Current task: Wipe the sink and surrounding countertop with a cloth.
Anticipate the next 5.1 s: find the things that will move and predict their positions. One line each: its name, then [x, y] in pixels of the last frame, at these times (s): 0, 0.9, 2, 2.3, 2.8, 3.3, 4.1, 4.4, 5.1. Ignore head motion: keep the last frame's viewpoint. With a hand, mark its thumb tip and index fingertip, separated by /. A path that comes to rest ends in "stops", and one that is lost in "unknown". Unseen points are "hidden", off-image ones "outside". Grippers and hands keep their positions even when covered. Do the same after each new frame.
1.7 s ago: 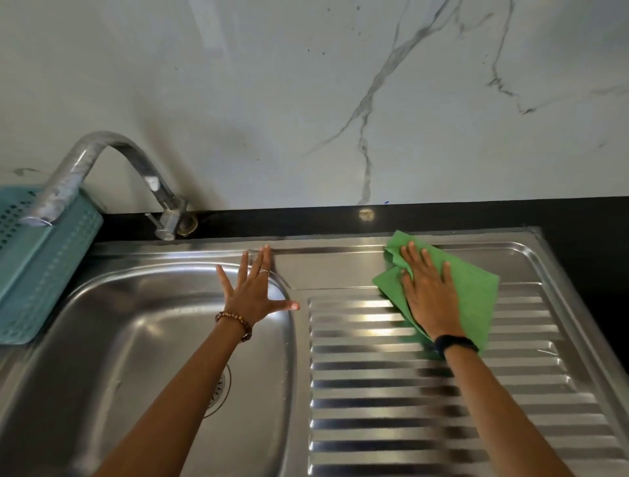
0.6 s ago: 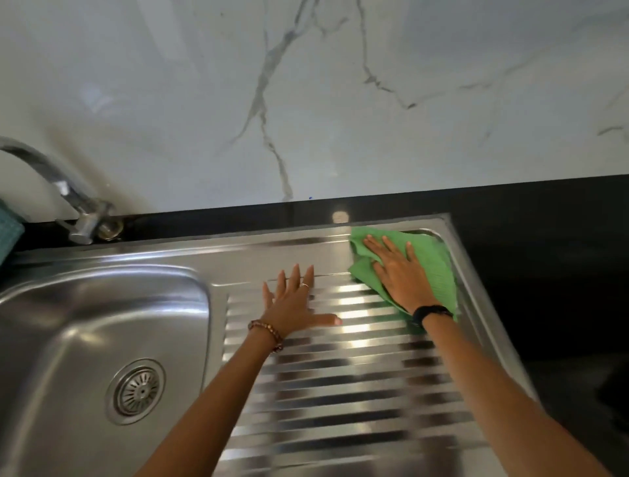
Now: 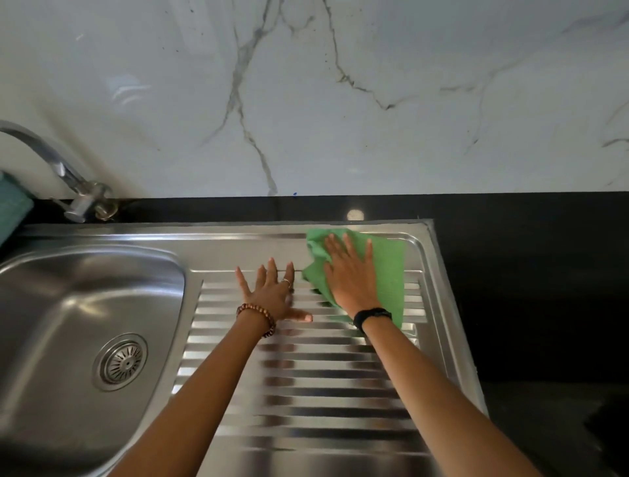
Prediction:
green cleaning cloth: [357, 272] [403, 277] [307, 301] [225, 292] [233, 307] [403, 310] [404, 326] [285, 321] [231, 325]
left hand: [312, 314]/[289, 259] [336, 331]/[326, 274] [231, 353]/[190, 298] [213, 360]/[170, 298] [209, 355]/[147, 315] [352, 392]/[327, 321] [278, 379]/[235, 320] [224, 388]/[174, 342] [219, 385]/[170, 350]
right hand: [323, 260]/[325, 236] [389, 260]/[413, 240] [283, 285]/[305, 261] [198, 282]/[209, 256] [200, 304]/[204, 275] [382, 296]/[393, 271] [382, 307]/[399, 287] [252, 308]/[265, 280] [199, 334]/[196, 303]

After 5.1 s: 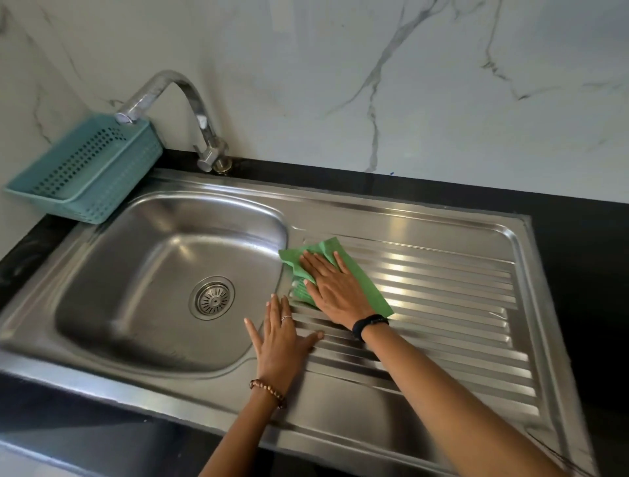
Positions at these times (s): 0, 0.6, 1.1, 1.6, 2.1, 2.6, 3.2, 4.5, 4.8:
green cleaning cloth: [332, 278] [507, 311] [476, 320] [307, 283] [425, 325] [529, 372] [500, 346] [497, 365] [518, 389]
left hand: [322, 325]/[280, 289] [447, 374]/[426, 324] [346, 344]/[317, 299] [297, 349]/[249, 300] [404, 378]/[369, 315] [438, 404]/[413, 331] [336, 370]/[300, 314] [384, 404]/[367, 348] [382, 405]/[367, 348]
right hand: [306, 280]/[302, 254] [492, 307]/[504, 284] [448, 311]/[461, 283] [277, 287]/[278, 265] [399, 325]/[398, 290] [501, 370]/[517, 339] [469, 332]/[485, 303] [476, 351]/[485, 320] [497, 383]/[511, 351]

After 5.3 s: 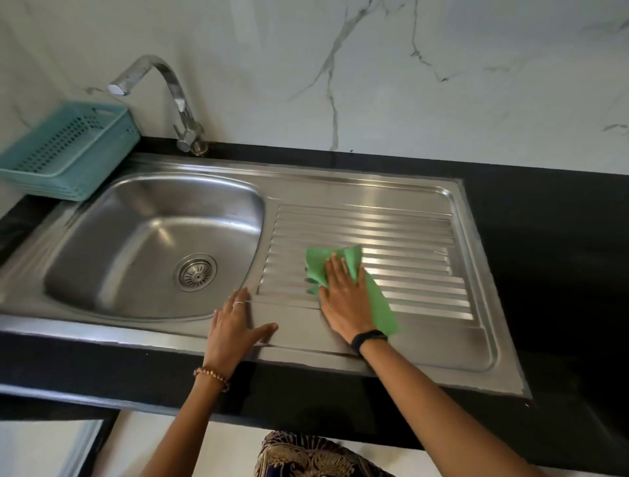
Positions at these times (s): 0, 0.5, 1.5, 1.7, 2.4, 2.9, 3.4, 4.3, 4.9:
green cleaning cloth: [344, 284] [281, 288] [436, 314] [362, 302] [364, 311] [477, 353] [406, 333] [337, 328] [475, 352]
left hand: [276, 324]/[244, 285] [270, 333]/[221, 282] [302, 335]/[264, 287] [275, 331]/[232, 294] [314, 338]/[281, 288] [364, 352]/[350, 311] [280, 344]/[247, 301] [300, 348]/[278, 301] [338, 359]/[328, 320]
right hand: [323, 282]/[328, 257] [257, 297]/[253, 269] [414, 313]/[419, 287] [337, 303]/[340, 274] [343, 323]/[338, 290] [459, 361]/[461, 339] [378, 338]/[383, 304] [321, 348]/[300, 324] [474, 363]/[459, 343]

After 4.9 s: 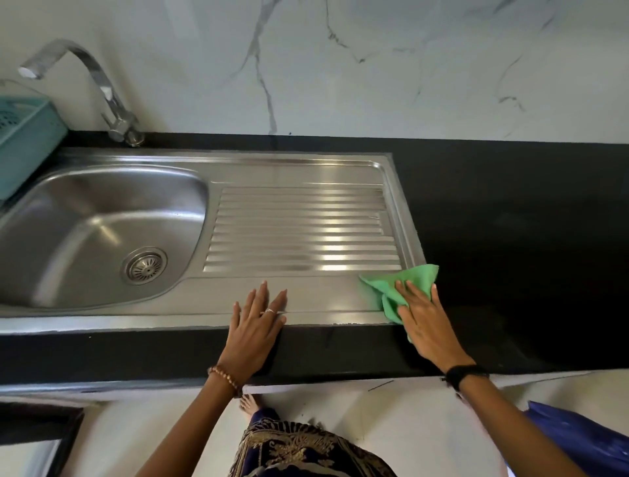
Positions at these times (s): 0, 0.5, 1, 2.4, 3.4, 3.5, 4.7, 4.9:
green cleaning cloth: [403, 294] [315, 305] [165, 287] [134, 293] outside outside outside [38, 211]
left hand: [282, 315]/[270, 282] [198, 315]/[193, 287] [83, 319]/[86, 293] outside outside outside outside outside
right hand: [402, 303]/[391, 290] [303, 313]/[293, 291] [145, 303]/[135, 285] [125, 323]/[99, 304] outside outside outside [28, 194]/[43, 194]

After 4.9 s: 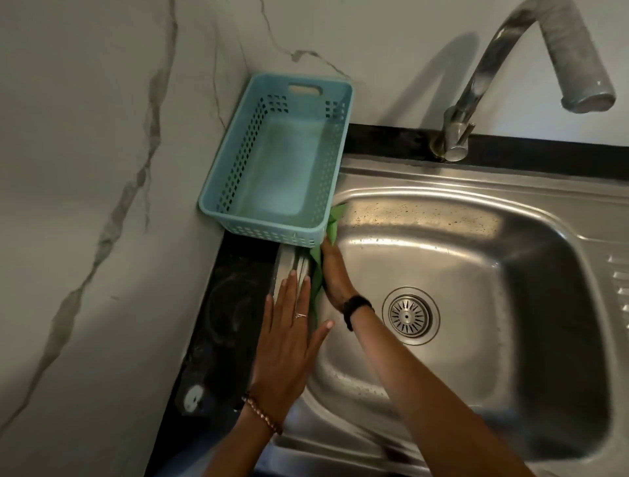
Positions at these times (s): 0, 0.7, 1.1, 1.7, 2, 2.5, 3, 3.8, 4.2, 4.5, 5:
green cleaning cloth: [323, 251] [312, 324] [423, 444] outside [625, 324] [578, 223] [449, 188] [374, 364] [532, 339] [587, 376] [562, 384]
left hand: [330, 314]/[304, 276] [320, 320]/[304, 270] [362, 404]/[356, 345] outside/[519, 449] outside/[580, 444] [533, 386]/[521, 346] [327, 346]/[308, 308] [280, 336]/[298, 322] [379, 307]/[453, 309] [520, 371]/[520, 334] [503, 364]/[536, 296]
right hand: [322, 231]/[319, 222] [305, 315]/[298, 297] [371, 461]/[352, 412] [603, 437]/[582, 388] [559, 347]/[556, 299] [547, 248]/[509, 215] [423, 210]/[386, 201] [393, 357]/[338, 376] [623, 321]/[583, 319] outside/[628, 324] outside/[558, 315]

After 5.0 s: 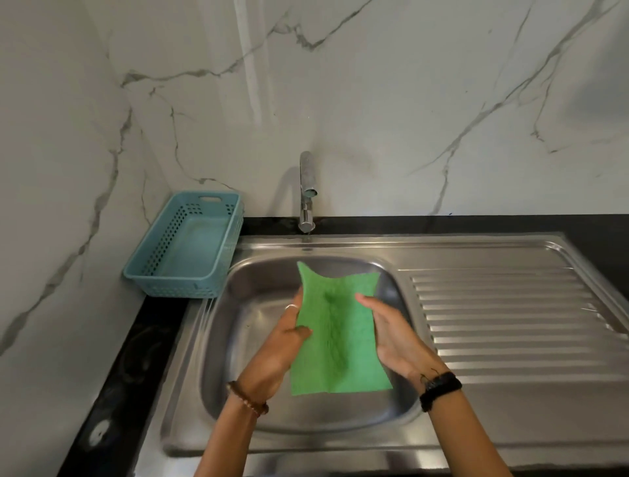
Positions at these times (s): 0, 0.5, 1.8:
green cleaning cloth: [337, 332] [306, 333] [195, 249]
left hand: [311, 331]/[317, 285] [290, 324]/[280, 303] [190, 245]/[189, 242]
right hand: [351, 300]/[332, 295] [317, 310]/[293, 301] [199, 237]/[198, 229]

